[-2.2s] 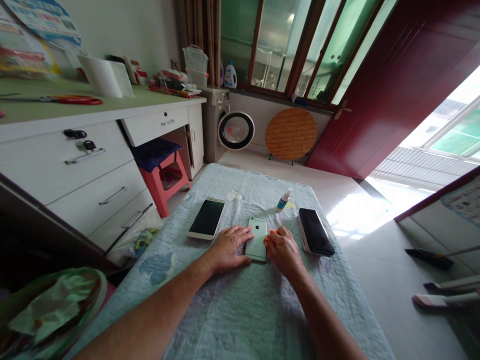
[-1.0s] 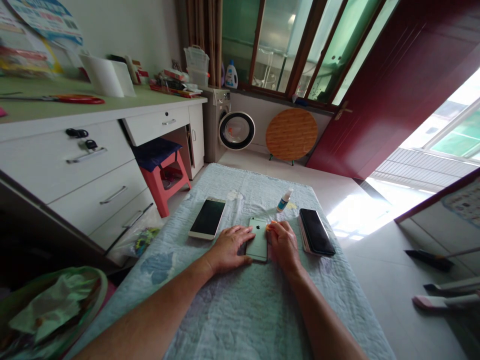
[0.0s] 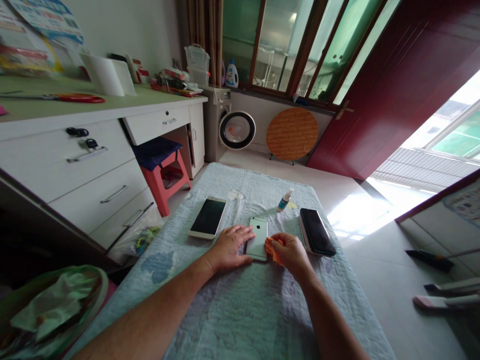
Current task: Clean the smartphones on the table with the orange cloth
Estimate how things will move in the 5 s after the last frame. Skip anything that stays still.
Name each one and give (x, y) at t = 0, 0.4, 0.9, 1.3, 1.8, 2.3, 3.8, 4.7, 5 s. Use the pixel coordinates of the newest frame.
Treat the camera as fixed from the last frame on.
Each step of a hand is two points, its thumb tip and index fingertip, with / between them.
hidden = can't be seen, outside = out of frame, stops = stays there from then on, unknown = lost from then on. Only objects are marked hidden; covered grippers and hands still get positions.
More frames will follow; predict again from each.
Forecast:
orange cloth: (271, 248) (269, 232) (270, 234) (274, 260) (273, 236) (273, 246) (268, 239) (271, 224) (263, 248)
left hand: (250, 263)/(256, 236) (251, 263)/(256, 235) (251, 264)/(256, 236) (251, 262)/(256, 236) (251, 264)/(256, 235) (255, 261)/(255, 235) (251, 255)/(250, 246) (249, 254)/(250, 250) (247, 253)/(249, 249)
right hand: (270, 238)/(268, 244) (270, 230)/(269, 223) (270, 233)/(266, 235) (269, 255)/(270, 265) (273, 235)/(270, 238) (272, 242)/(269, 249) (264, 244)/(264, 232) (268, 227)/(267, 223) (262, 251)/(258, 249)

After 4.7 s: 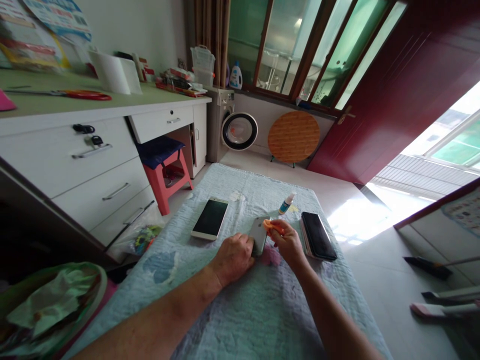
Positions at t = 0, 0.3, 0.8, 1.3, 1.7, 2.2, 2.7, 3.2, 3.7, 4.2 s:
orange cloth: (273, 227) (265, 251) (275, 222) (267, 214) (264, 214) (265, 217) (272, 212) (262, 233) (264, 238) (274, 228)
silver iPhone with black screen: (258, 237) (260, 236) (258, 236) (259, 233) (260, 233) stops
left hand: (251, 256)/(251, 252) (249, 255)/(251, 252) (249, 254)/(251, 252) (251, 255)/(251, 250) (251, 252)/(251, 251) (250, 251)/(251, 251) (248, 249)/(250, 247) (246, 246)/(250, 243) (247, 246)/(250, 244) (248, 248)/(255, 234)
right hand: (270, 230)/(269, 225) (264, 254)/(261, 252) (271, 225)/(270, 221) (271, 218)/(264, 213) (269, 219)/(263, 215) (271, 221)/(265, 216) (272, 216)/(268, 212) (260, 234)/(256, 230) (261, 243)/(257, 238) (266, 227)/(272, 226)

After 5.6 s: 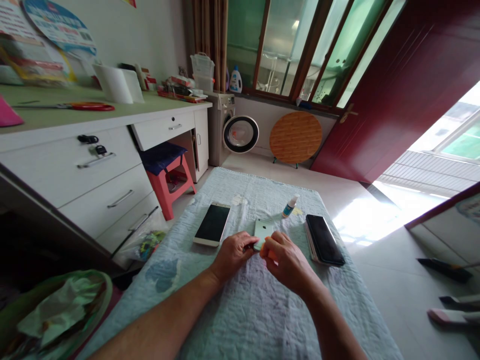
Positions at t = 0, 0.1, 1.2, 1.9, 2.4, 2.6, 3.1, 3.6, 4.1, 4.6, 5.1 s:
orange cloth: (269, 255) (269, 257) (264, 257) (281, 246) (264, 245) (262, 237) (262, 217) (257, 235) (262, 213) (264, 215) (264, 218)
left hand: (257, 249)/(262, 242) (258, 249)/(264, 244) (259, 251)/(263, 253) (253, 250)/(262, 241) (263, 253)/(259, 235) (262, 252)/(255, 232) (255, 254)/(241, 220) (257, 253)/(242, 220) (253, 255)/(259, 236) (257, 250)/(255, 232) (257, 258)/(260, 232)
right hand: (271, 257)/(264, 258) (272, 258)/(266, 258) (265, 256)/(260, 259) (278, 250)/(277, 251) (262, 249)/(258, 247) (259, 246)/(252, 245) (260, 224)/(254, 224) (255, 245)/(250, 248) (261, 217)/(257, 218) (266, 215)/(260, 214) (268, 218)/(260, 219)

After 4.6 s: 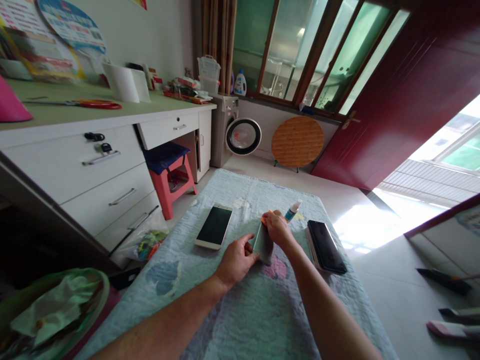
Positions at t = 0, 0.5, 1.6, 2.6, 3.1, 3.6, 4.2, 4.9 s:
orange cloth: (265, 219) (266, 222) (278, 234) (271, 243) (270, 232) (274, 244) (281, 246) (277, 251)
left hand: (258, 255)/(257, 236) (259, 263)/(262, 236) (258, 265)/(261, 236) (259, 262)/(260, 242) (258, 260)/(259, 249) (256, 253)/(257, 246) (255, 244)/(254, 238) (251, 239)/(251, 235)
right hand: (268, 219)/(262, 218) (270, 223)/(262, 223) (280, 233)/(277, 237) (270, 242)/(266, 246) (271, 238)/(265, 237) (276, 243)/(273, 246) (280, 244)/(279, 244) (277, 253)/(271, 248)

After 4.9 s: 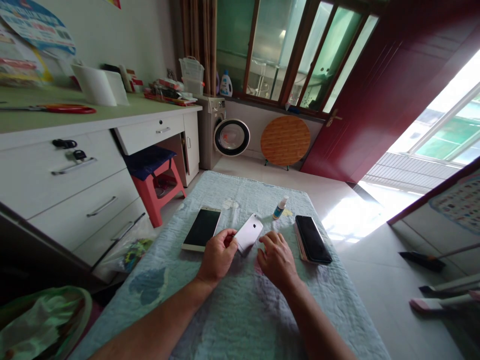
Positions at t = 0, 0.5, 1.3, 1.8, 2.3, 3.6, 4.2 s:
orange cloth: (265, 248) (280, 240) stops
silver iPhone with black screen: (248, 233) (247, 232) (254, 242) (255, 245) (255, 247) (262, 240) (312, 236)
left hand: (238, 239)/(239, 235) (235, 235)/(240, 232) (260, 268)/(262, 272) (239, 252)/(249, 239) (241, 251)/(251, 246) (237, 255)/(244, 257) (238, 258)/(247, 259)
right hand: (265, 250)/(259, 245) (275, 241)/(270, 241) (264, 247)/(262, 239) (265, 246)/(263, 240) (259, 244)/(263, 243) (265, 252)/(271, 230) (310, 236)/(323, 226)

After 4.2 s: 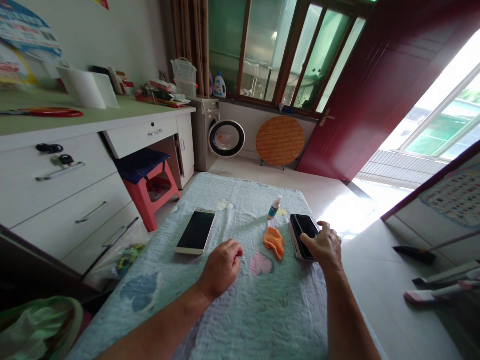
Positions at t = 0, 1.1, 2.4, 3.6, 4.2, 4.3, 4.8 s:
orange cloth: (274, 242) (274, 242) (270, 237) (264, 240) (262, 237) (260, 238) (251, 249)
large pale gold smartphone: (197, 231) (197, 231) (201, 227) (239, 248) (239, 264) (241, 263) (244, 257)
left hand: (233, 259)/(241, 260) (233, 258)/(242, 259) (208, 232)/(198, 215) (239, 261)/(240, 236) (231, 303)/(242, 246) (234, 300)/(243, 246) (243, 293)/(243, 242)
right hand: (304, 234)/(317, 224) (297, 236)/(316, 226) (268, 242)/(273, 227) (268, 243)/(264, 238) (265, 242)/(260, 231) (264, 245)/(257, 236) (258, 254)/(247, 257)

